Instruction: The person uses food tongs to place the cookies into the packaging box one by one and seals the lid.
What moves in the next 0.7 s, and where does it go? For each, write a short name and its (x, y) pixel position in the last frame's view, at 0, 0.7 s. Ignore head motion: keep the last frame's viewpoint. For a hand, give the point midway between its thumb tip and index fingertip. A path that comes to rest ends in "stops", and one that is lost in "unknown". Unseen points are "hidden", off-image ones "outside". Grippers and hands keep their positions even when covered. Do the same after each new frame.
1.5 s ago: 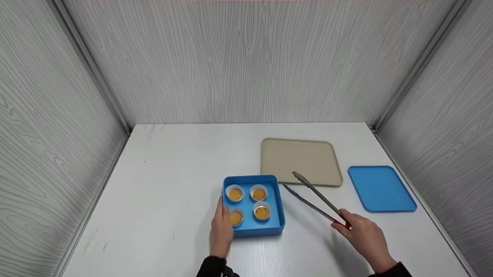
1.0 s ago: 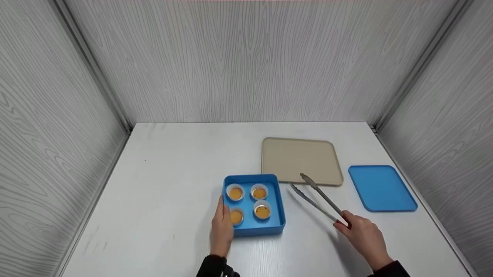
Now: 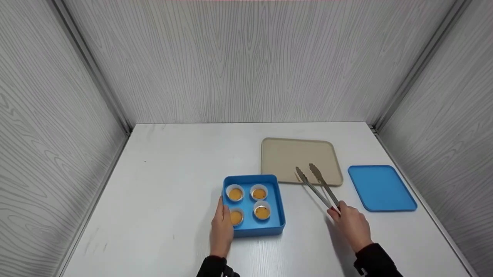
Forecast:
right hand: (330, 209) (325, 218)

